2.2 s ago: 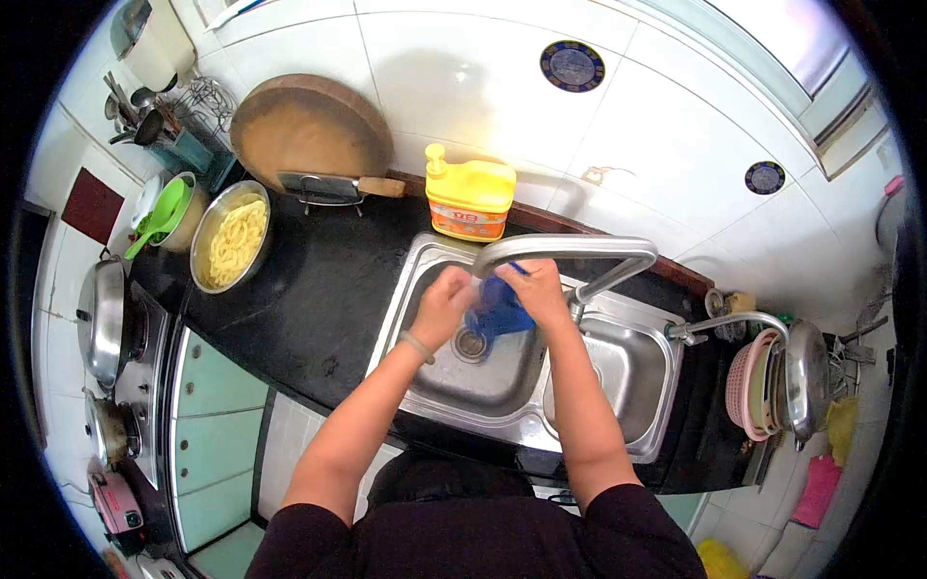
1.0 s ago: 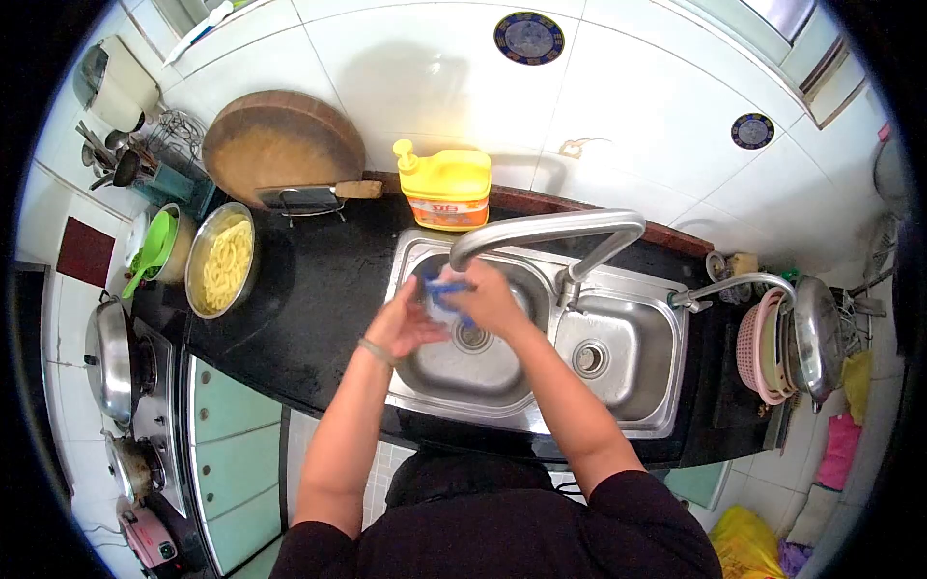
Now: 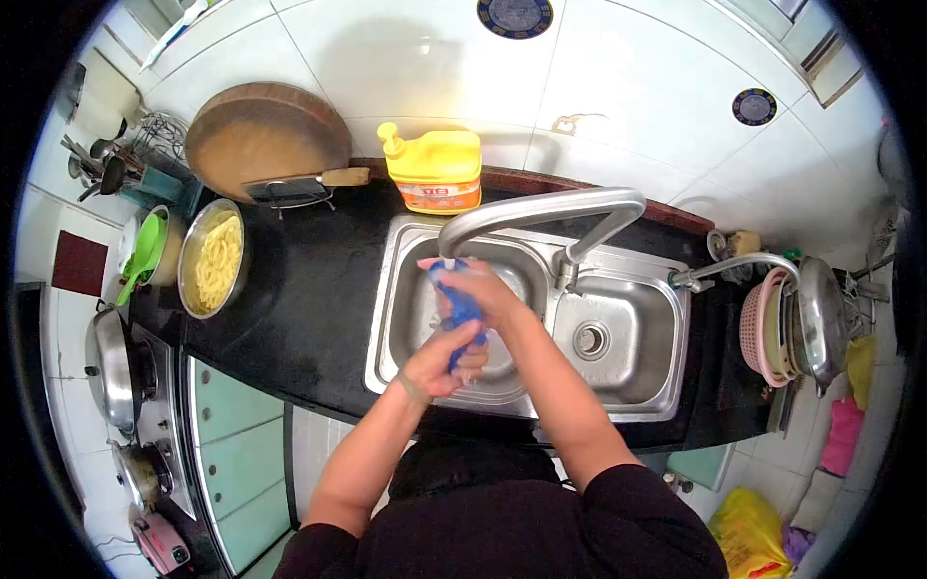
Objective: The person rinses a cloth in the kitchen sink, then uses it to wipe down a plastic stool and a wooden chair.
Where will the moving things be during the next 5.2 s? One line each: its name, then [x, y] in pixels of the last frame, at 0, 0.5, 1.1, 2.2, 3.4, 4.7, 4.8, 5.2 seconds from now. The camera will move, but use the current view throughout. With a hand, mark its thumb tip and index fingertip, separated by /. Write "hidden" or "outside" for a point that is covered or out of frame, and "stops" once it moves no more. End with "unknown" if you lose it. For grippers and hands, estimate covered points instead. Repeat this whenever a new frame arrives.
blue cloth: [459, 307] [454, 298] [479, 325] [430, 246] [445, 294] [462, 315] [468, 290] [475, 268]
left hand: [475, 327]/[490, 328] [473, 323]/[470, 319] [485, 336]/[494, 338] [454, 243]/[465, 244] [464, 302]/[459, 298] [487, 310]/[487, 309] [490, 304]/[485, 290] [485, 298]/[460, 272]
right hand: [440, 278]/[428, 266] [450, 281]/[447, 262] [488, 253]/[465, 284] [455, 266]/[446, 266] [423, 249]/[415, 241] [448, 258]/[436, 259] [452, 240]/[442, 244] [476, 221]/[476, 220]

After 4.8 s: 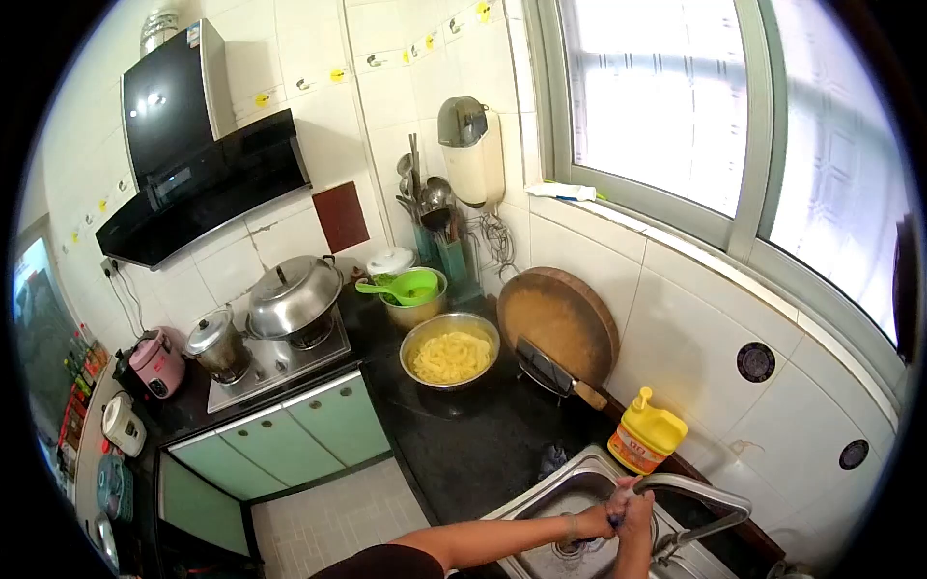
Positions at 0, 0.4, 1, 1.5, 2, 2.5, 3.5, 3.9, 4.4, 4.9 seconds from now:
left hand: [620, 534]/[622, 525] [618, 530]/[617, 505] [618, 504]/[628, 509] [601, 527]/[597, 513] [615, 506]/[627, 521] [608, 533]/[597, 526] [621, 499]/[623, 502] [611, 549]/[621, 557] [608, 560]/[602, 561] [598, 535]/[596, 520]
right hand: [631, 483]/[623, 482] [650, 481]/[648, 481] [642, 500]/[641, 479] [609, 488]/[611, 488] [637, 501]/[638, 484] [620, 497]/[615, 496] [650, 559]/[650, 564] [636, 541]/[633, 531] [612, 524]/[607, 523] [638, 494]/[623, 510]

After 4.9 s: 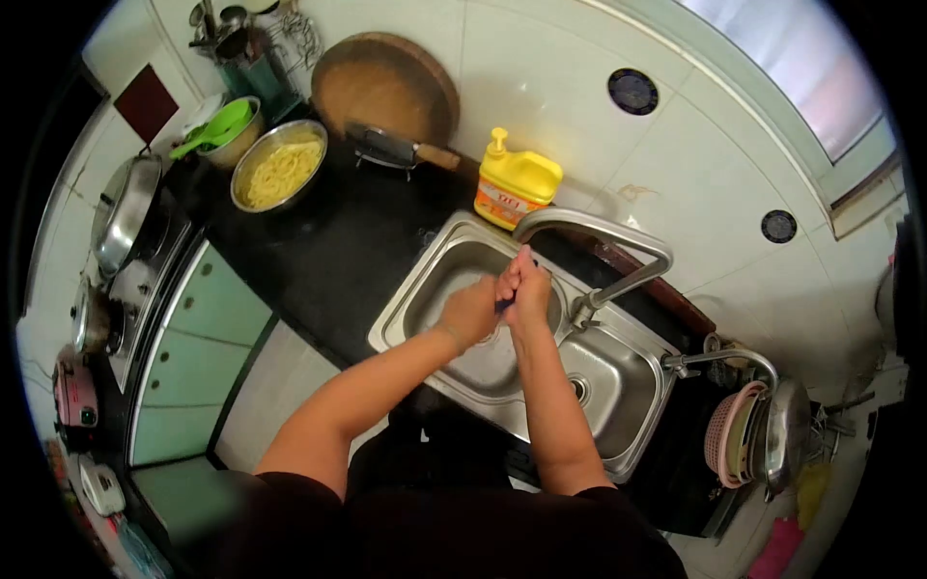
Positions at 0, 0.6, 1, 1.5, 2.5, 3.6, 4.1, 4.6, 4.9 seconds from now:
blue cloth: [504, 301] [326, 459] outside outside outside hidden hidden hidden hidden
left hand: [497, 307]/[488, 290] [324, 462]/[327, 463] outside outside outside unknown
right hand: [524, 247]/[513, 270] [513, 342]/[510, 327] [305, 486]/[290, 479] outside outside unknown

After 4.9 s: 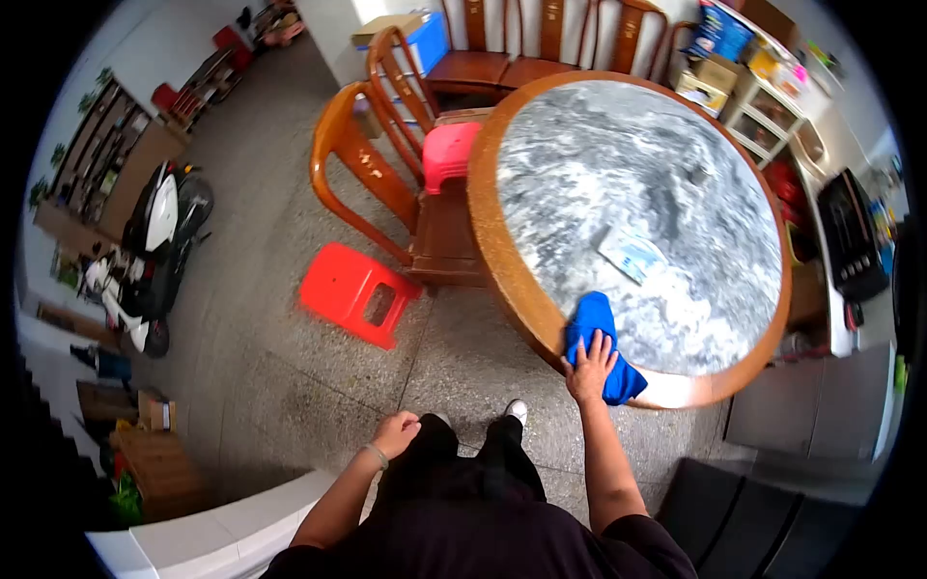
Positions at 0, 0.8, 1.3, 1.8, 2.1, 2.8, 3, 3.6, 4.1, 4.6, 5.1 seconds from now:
blue cloth: [600, 345] [505, 246] [503, 241] [503, 240] [507, 240] [500, 180] [500, 133] [503, 124] [500, 124] [429, 148] [340, 206]
pink plastic stool: [452, 151] [452, 151] [452, 151] [452, 151] [452, 151] [452, 151] [452, 151] [458, 137] [439, 170] [390, 206] [320, 238]
pink plastic stool: hidden hidden hidden hidden hidden hidden hidden hidden hidden [333, 208] [264, 232]
wooden chair: [413, 217] [410, 208] [400, 200] [392, 184] [392, 178] [394, 164] [395, 172] stops
left hand: [419, 426]/[416, 421] [323, 179]/[316, 171] [316, 163]/[312, 160] [312, 129]/[308, 129] [315, 130]/[310, 130] [313, 132]/[308, 130] [324, 163]/[318, 168] [423, 136]/[450, 153] [405, 152]/[422, 164] [361, 201]/[366, 211] [297, 227]/[298, 243]
right hand: [564, 360]/[582, 339] [477, 263]/[489, 226] [475, 259]/[490, 225] [479, 261]/[491, 226] [484, 264]/[493, 226] [476, 195]/[492, 172] [481, 141]/[493, 123] [483, 136]/[495, 118] [484, 134]/[494, 116] [423, 154]/[433, 155] [321, 213]/[338, 205]

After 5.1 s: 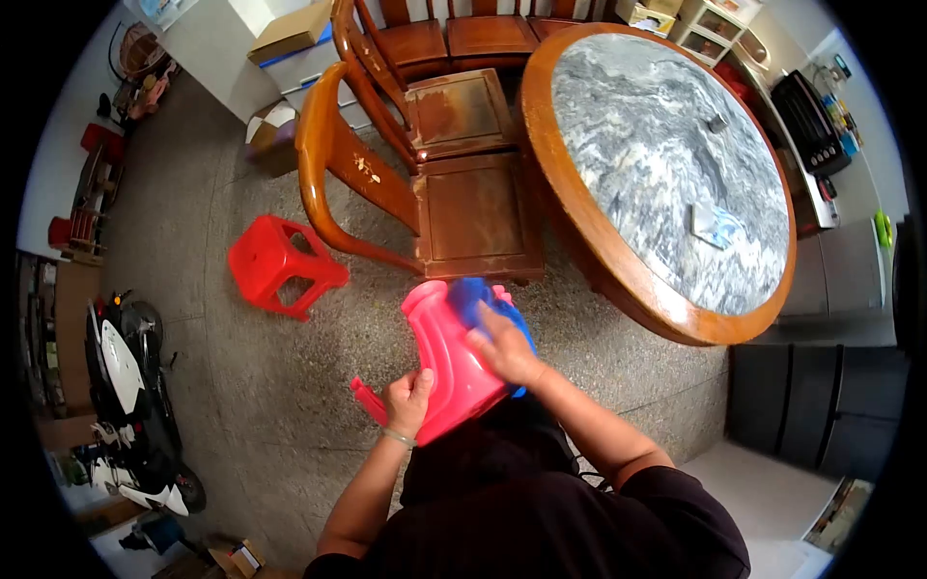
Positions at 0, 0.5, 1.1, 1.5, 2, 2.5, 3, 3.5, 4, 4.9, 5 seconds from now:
blue cloth: [485, 311] [519, 303] [597, 255] [609, 272] [535, 367] [542, 331] [488, 224] [448, 322] [452, 328] [495, 274] [509, 271]
pink plastic stool: [456, 359] [492, 372] [493, 320] [478, 309] [481, 321] [492, 291] [483, 198] [487, 187] stops
pink plastic stool: [371, 400] [393, 403] [390, 358] [388, 328] [387, 293] [372, 385] [421, 395] [462, 340] [399, 325] [392, 349] [385, 350]
left hand: [430, 370]/[431, 383] [448, 383]/[439, 405] [404, 340]/[422, 326] [393, 327]/[412, 312] [407, 334]/[424, 325] [347, 385]/[358, 377] [383, 417]/[387, 402] [405, 351]/[418, 332] [349, 373]/[377, 343] [370, 401]/[383, 376] [364, 402]/[378, 376]
right hand: [466, 336]/[471, 308] [524, 284]/[517, 281] [588, 261]/[565, 252] [608, 277]/[593, 269] [523, 357]/[513, 342] [525, 302]/[515, 305] [482, 214]/[480, 216] [429, 358]/[407, 340] [456, 383]/[434, 359] [468, 261]/[461, 246] [481, 272]/[475, 245]

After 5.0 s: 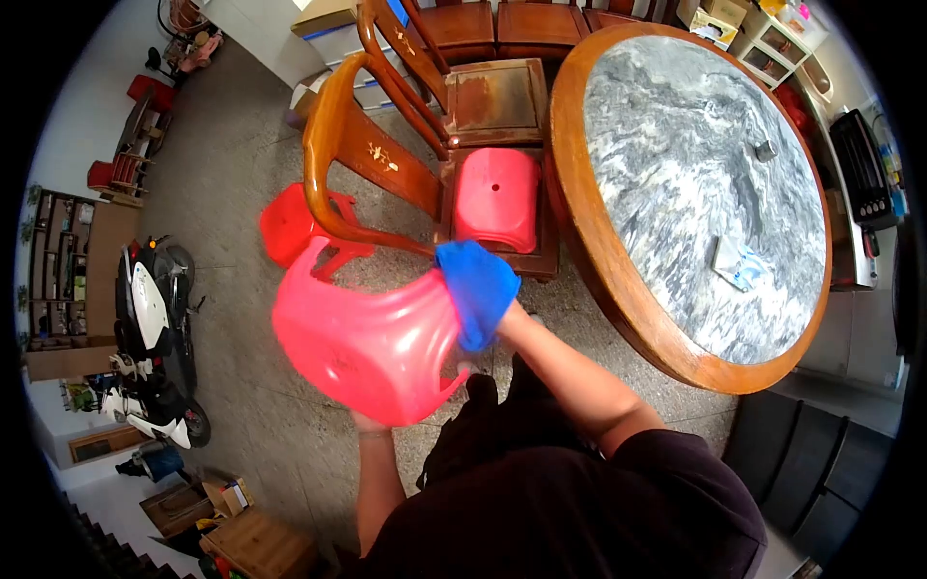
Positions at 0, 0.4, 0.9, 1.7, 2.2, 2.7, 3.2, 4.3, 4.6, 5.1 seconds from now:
blue cloth: [478, 289] [539, 261] [455, 352] [488, 268] [512, 232] [513, 245] [408, 305] [426, 282] [452, 297] [415, 318]
pink plastic stool: [369, 336] [359, 353] [337, 348] [395, 350] [401, 358] [396, 355] [350, 389] [383, 324] [389, 331] [391, 338]
left hand: [342, 379]/[360, 358] [312, 383]/[333, 356] [289, 391]/[308, 361] [307, 401]/[316, 371] [299, 399]/[310, 375] [317, 392]/[338, 409] [379, 357]/[378, 363] [335, 360]/[348, 342] [331, 373]/[336, 362] [317, 384]/[343, 357]
right hand: [449, 287]/[448, 260] [497, 292]/[496, 254] [430, 357]/[418, 340] [428, 264]/[425, 247] [478, 212]/[474, 209] [516, 192]/[503, 210] [368, 319]/[350, 285] [445, 291]/[437, 251] [429, 305]/[423, 271] [391, 354]/[382, 319]

